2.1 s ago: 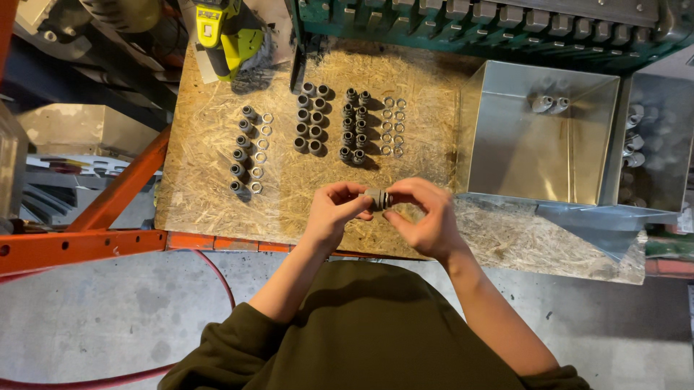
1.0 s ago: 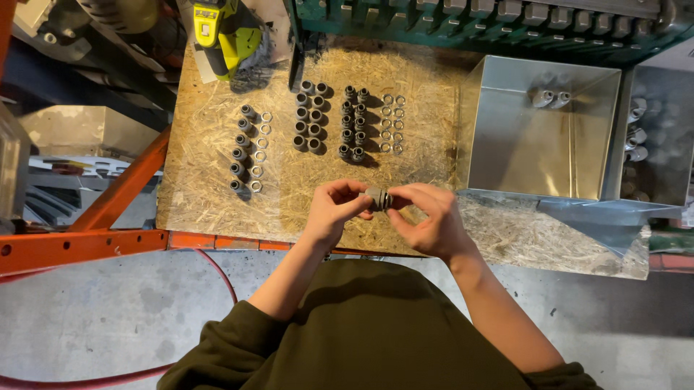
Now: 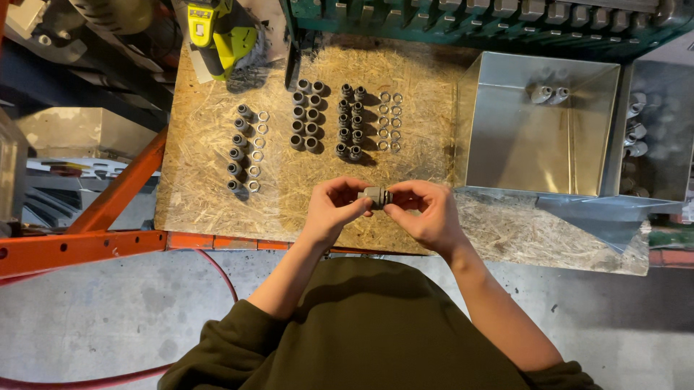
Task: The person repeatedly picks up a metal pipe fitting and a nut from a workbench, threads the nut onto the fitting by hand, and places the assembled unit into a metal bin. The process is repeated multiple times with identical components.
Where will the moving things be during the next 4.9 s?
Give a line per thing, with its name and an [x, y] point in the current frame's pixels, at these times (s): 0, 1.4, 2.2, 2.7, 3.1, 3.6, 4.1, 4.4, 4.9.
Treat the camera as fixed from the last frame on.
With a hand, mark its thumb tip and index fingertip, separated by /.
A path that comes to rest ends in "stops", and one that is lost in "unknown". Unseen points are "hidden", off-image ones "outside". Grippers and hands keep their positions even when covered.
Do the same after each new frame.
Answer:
grey pipe fitting: [374, 197] [377, 200] [390, 178] [411, 169] [405, 171] [408, 173] [425, 172] [525, 124] [521, 101]
thin silver lock nut: [385, 197] [386, 200] [395, 173] [414, 162] hidden hidden hidden hidden hidden
left hand: [373, 202]/[371, 189] [377, 206]/[373, 191] [391, 192]/[380, 174] [413, 183]/[401, 159] [403, 179]/[396, 160] [402, 176]/[398, 161] [402, 182]/[399, 169] [385, 209]/[384, 198] [382, 217]/[381, 209]
right hand: [384, 212]/[387, 194] [387, 205]/[389, 197] [393, 186]/[399, 174] [418, 170]/[418, 167] [407, 180]/[414, 159] [407, 188]/[409, 165] [413, 187]/[424, 165] [509, 127]/[522, 123] [509, 104]/[526, 100]

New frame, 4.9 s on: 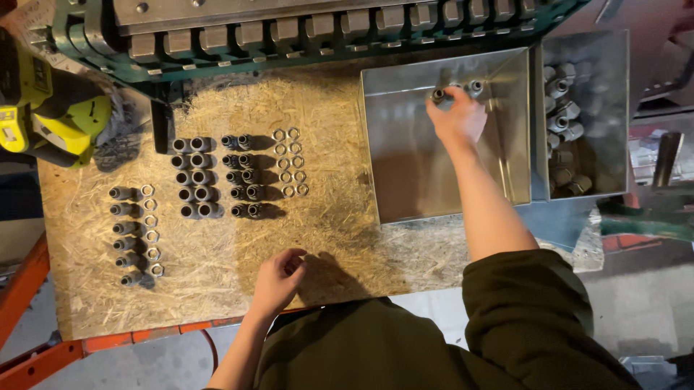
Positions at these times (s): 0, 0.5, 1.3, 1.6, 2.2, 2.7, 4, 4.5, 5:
grey threaded fitting body: [239, 211] [239, 211] [239, 211] [239, 211] [249, 209] [253, 242] [245, 275] [246, 287] [255, 280]
grey domed cap nut: [188, 211] [188, 211] [188, 211] [188, 211] [188, 211] [188, 211] [232, 272] [238, 285] [225, 296]
left hand: [306, 266]/[306, 255] [302, 266]/[303, 255] [272, 250]/[268, 236] [250, 227]/[237, 210] [255, 212]/[247, 208] [248, 239]/[246, 231] [242, 269]/[240, 252] [258, 288]/[248, 261] [243, 290]/[239, 266]
right hand: [428, 101]/[445, 93] [431, 98]/[442, 88] [412, 165]/[422, 149] [333, 238]/[331, 221] [302, 256]/[299, 238] [262, 251]/[259, 228] [253, 284]/[251, 265] [251, 292]/[245, 278] [260, 285]/[261, 267]

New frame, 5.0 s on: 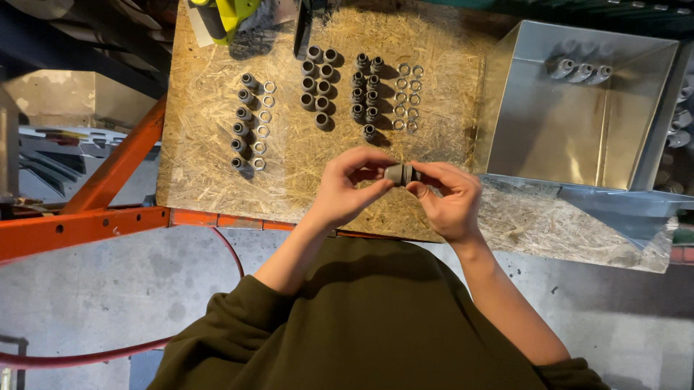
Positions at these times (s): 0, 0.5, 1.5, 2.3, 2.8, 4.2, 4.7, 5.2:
right hand: [406, 182]/[413, 165] [403, 177]/[412, 165] [404, 176]/[407, 174] [398, 182]/[403, 167] [400, 181]/[407, 171] [403, 182]/[405, 193] stops

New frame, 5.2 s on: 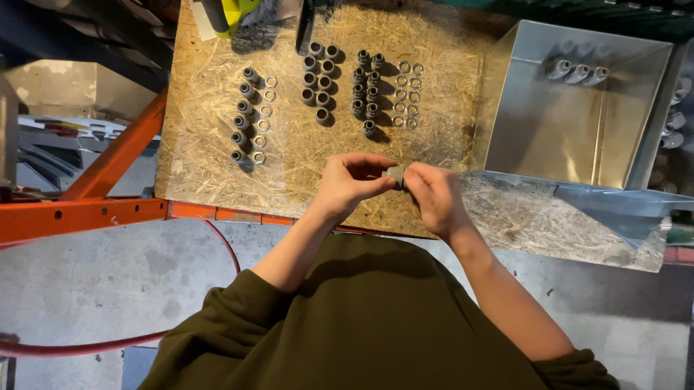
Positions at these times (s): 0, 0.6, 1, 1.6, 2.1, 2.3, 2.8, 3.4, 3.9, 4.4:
grey threaded fitting body: [401, 178] [403, 176] [407, 175] [408, 173] [406, 176] [403, 178] [390, 168] [360, 169] [374, 156] [399, 168]
grey domed cap nut: [393, 177] [394, 175] [393, 173] [395, 172] [393, 175] [392, 177] [378, 169] [349, 172] [363, 158] [389, 169]
thin silver lock nut: [411, 122] [411, 122] [411, 122] [411, 122] [411, 122] [411, 122] [411, 122] [406, 126] [405, 136] [406, 165]
left hand: [397, 184]/[391, 165] [396, 183]/[390, 162] [395, 181]/[389, 163] [395, 181]/[390, 163] [393, 182]/[388, 164] [394, 182]/[390, 165] [381, 170]/[375, 158] [347, 168]/[343, 161] [359, 155]/[356, 150] [389, 163]/[386, 156]
right hand: [403, 176]/[405, 190] [405, 165]/[406, 193] [401, 175]/[408, 189] [402, 174]/[412, 191] [403, 174]/[410, 191] [402, 172]/[410, 194] [422, 149]/[413, 164] [404, 134]/[407, 129] [404, 144]/[405, 143] [405, 174]/[407, 158]

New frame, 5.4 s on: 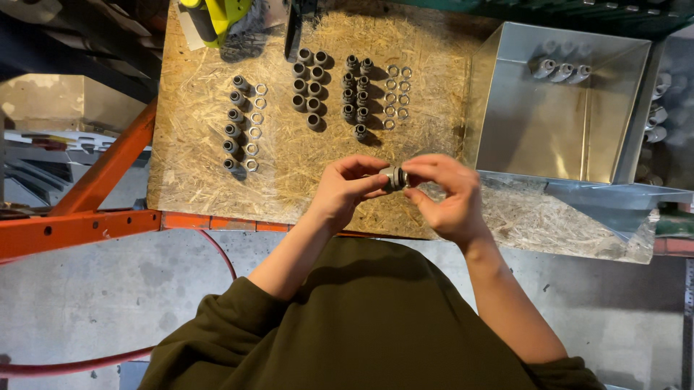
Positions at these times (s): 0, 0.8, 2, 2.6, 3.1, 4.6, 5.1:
right hand: [397, 188]/[403, 164] [402, 187]/[401, 176] [405, 187]/[406, 175] [398, 185]/[400, 174] [398, 186]/[399, 174] [399, 183]/[400, 185] [401, 180]/[405, 201]

